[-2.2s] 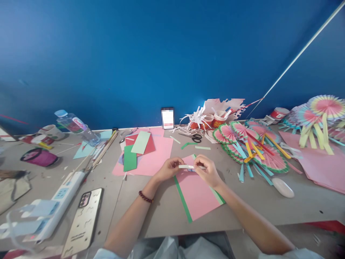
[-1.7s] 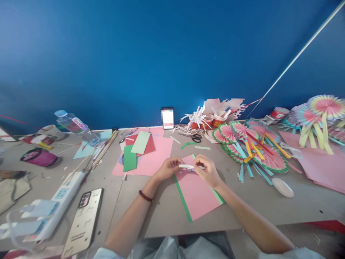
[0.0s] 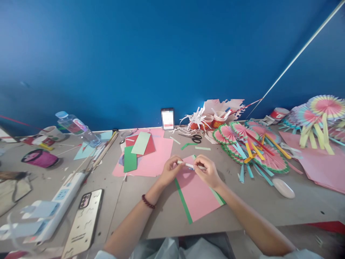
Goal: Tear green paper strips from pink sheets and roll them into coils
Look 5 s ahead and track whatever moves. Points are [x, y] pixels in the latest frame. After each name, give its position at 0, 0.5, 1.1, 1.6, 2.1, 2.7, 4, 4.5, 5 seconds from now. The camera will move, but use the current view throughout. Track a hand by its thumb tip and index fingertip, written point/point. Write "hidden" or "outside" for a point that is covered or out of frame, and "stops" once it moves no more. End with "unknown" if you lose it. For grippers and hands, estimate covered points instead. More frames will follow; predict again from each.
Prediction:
left hand: [186, 162]/[183, 167] [185, 162]/[182, 168] [184, 162]/[182, 169] [187, 163]/[187, 168] [173, 140]/[177, 132] [168, 124]/[169, 122] [186, 162]/[185, 168] [184, 161]/[186, 168] [189, 166]/[190, 169]

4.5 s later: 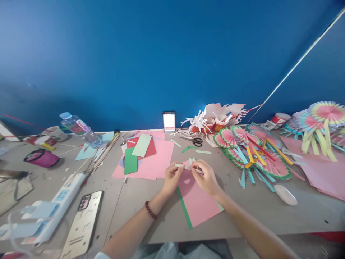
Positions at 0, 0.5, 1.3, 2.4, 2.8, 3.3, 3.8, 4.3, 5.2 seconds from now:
light green paper strip: [183, 167] [183, 167] [180, 165] [179, 164] [179, 164] [180, 165] [180, 164] [181, 164] [185, 159]
left hand: [184, 165]/[186, 172] [190, 170]/[191, 173] [186, 165]/[186, 172] [187, 166]/[187, 172] [186, 165]/[182, 178] [183, 163]/[181, 178] [178, 160]/[176, 174] [174, 157]/[176, 165] [186, 166]/[180, 152]

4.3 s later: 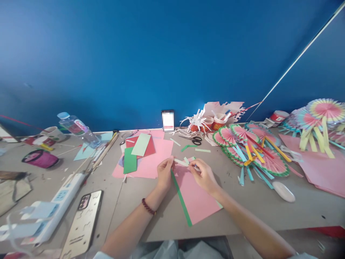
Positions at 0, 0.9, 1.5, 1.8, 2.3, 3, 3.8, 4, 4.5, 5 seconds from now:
left hand: [173, 156]/[175, 164] [185, 165]/[179, 151] [187, 165]/[188, 168] [185, 164]/[187, 170] [183, 162]/[185, 169] [185, 163]/[185, 166] [185, 163]/[187, 166] [182, 161]/[186, 165] [186, 166]/[185, 165] [186, 165]/[186, 166]

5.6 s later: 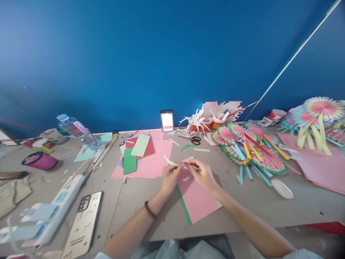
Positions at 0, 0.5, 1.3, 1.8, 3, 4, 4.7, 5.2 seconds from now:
light green paper strip: [173, 163] [173, 163] [172, 163] [175, 163] [171, 164] [175, 161] [174, 166] [168, 168]
thin roll of double-sided tape: [188, 163] [188, 163] [188, 163] [189, 162] [188, 160] [188, 163] [185, 165] [202, 153]
right hand: [189, 165]/[188, 167] [190, 164]/[188, 165] [189, 165]/[188, 166] [190, 164]/[190, 166] [190, 166]/[188, 162] [188, 168]/[187, 170] [188, 167]/[192, 171] [202, 153]/[205, 158]

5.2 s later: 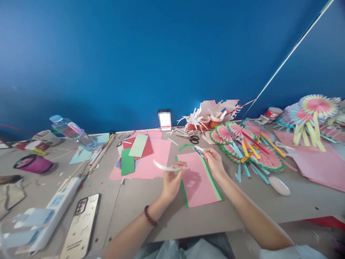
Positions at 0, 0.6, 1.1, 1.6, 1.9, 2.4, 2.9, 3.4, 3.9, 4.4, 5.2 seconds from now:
light green paper strip: [167, 168] [181, 162] [183, 162] [185, 163] [186, 164] [185, 168] [182, 166] [182, 166] [186, 171] [189, 170] [185, 167]
thin roll of double-sided tape: [201, 152] [204, 145] [210, 149] stops
left hand: [185, 167]/[184, 170] [191, 170]/[186, 160] [192, 176]/[187, 155] [193, 179]/[188, 157] [194, 178]/[191, 162] [182, 163]/[180, 164] [175, 158]/[173, 161] [175, 157]/[171, 160] [182, 161]/[179, 164] [181, 161]/[179, 165] [185, 165]/[183, 169]
right hand: [201, 152]/[204, 157] [204, 149]/[204, 152] [206, 152]/[206, 154] [192, 157]/[192, 160] [186, 164]/[188, 168] [184, 170]/[185, 167] [184, 171]/[183, 165] [183, 171]/[184, 169] [183, 172]/[187, 178] [185, 167]/[190, 177] [186, 166]/[186, 169]

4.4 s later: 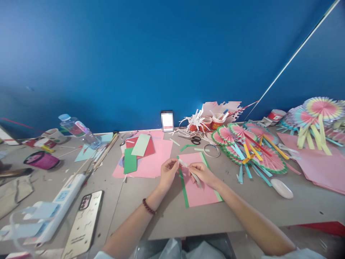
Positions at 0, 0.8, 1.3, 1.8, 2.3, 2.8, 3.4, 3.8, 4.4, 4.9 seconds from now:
light green paper strip: [190, 170] [186, 167] [186, 167] [187, 168] [187, 162] [176, 157] [174, 161] [174, 161] [172, 163] [185, 176]
pink sheet with green borders: [199, 181] [199, 181] [199, 181] [199, 181] [199, 181] [199, 181] [199, 181] [199, 181] [191, 177] [198, 186]
white tape backing strip: hidden hidden hidden hidden [196, 156] [226, 142] [193, 120] [195, 120] hidden hidden
left hand: [182, 161]/[180, 165] [186, 165]/[184, 169] [187, 167]/[188, 171] [188, 169]/[189, 172] [179, 160]/[178, 164] [165, 154]/[163, 155] [168, 155]/[164, 160] [168, 155]/[165, 158] [167, 154]/[164, 158] [177, 163]/[177, 167]
right hand: [186, 167]/[190, 177] [187, 166]/[187, 169] [190, 166]/[186, 169] [190, 166]/[189, 170] [202, 154]/[202, 157] [242, 139]/[242, 142] [197, 121]/[196, 122] [198, 122]/[193, 122] [189, 178]/[182, 171] [180, 167]/[180, 180]

